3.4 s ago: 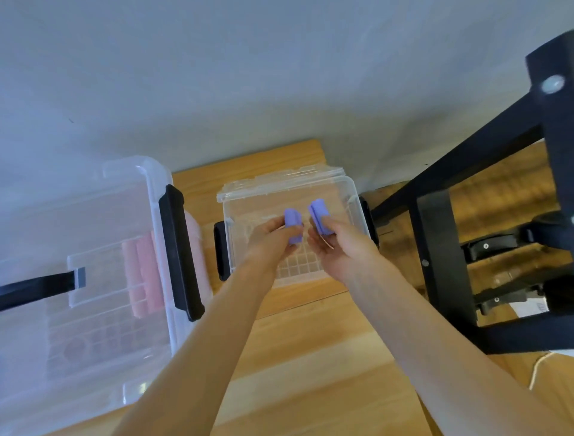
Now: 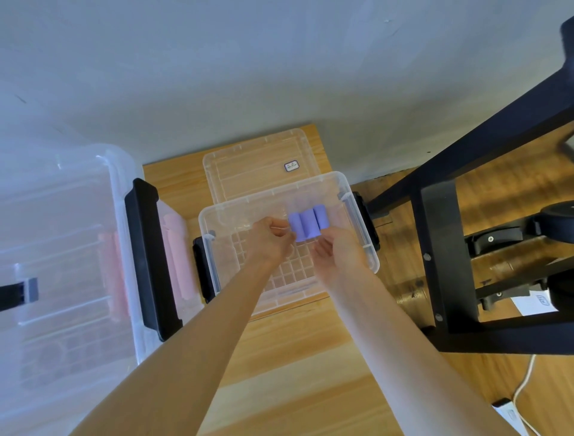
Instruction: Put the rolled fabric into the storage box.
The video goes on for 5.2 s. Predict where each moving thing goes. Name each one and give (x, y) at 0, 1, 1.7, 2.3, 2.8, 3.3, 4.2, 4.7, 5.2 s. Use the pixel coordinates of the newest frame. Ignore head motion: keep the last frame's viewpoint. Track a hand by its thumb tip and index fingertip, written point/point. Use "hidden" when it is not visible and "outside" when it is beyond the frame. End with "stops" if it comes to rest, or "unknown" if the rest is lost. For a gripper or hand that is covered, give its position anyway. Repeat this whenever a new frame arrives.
clear plastic lid with label: (262, 168) (262, 168) (261, 168) (268, 150) (276, 176) (283, 226) (291, 252) stops
left hand: (289, 234)/(286, 228) (259, 159)/(264, 153) (227, 183)/(218, 187) (211, 159)/(203, 159) (201, 196)/(197, 192) (216, 242)/(201, 224) (227, 285)/(201, 256) (232, 247)/(206, 259) (216, 248)/(195, 231)
right hand: (316, 234)/(317, 227) (319, 146)/(306, 145) (314, 166)/(319, 168) (321, 152)/(318, 145) (352, 165)/(356, 162) (357, 221)/(343, 200) (363, 258)/(376, 221) (353, 217)/(379, 205) (355, 219)/(372, 209)

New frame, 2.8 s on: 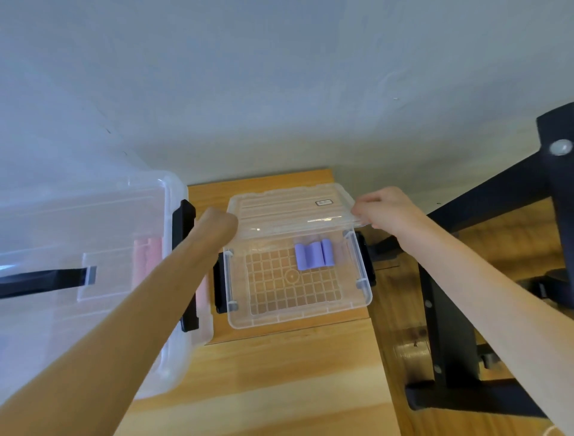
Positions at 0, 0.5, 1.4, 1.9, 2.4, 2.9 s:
clear plastic lid with label: (291, 211) (292, 252) (296, 274) stops
left hand: (227, 220)/(223, 216) (234, 260)/(223, 243) (237, 298)/(219, 270) (246, 266)/(222, 273) (233, 265)/(218, 248) (232, 268)/(219, 246)
right hand: (355, 210)/(360, 207) (355, 257)/(345, 238) (359, 291)/(373, 260) (353, 254)/(379, 247) (354, 256)/(370, 249) (352, 254)/(351, 247)

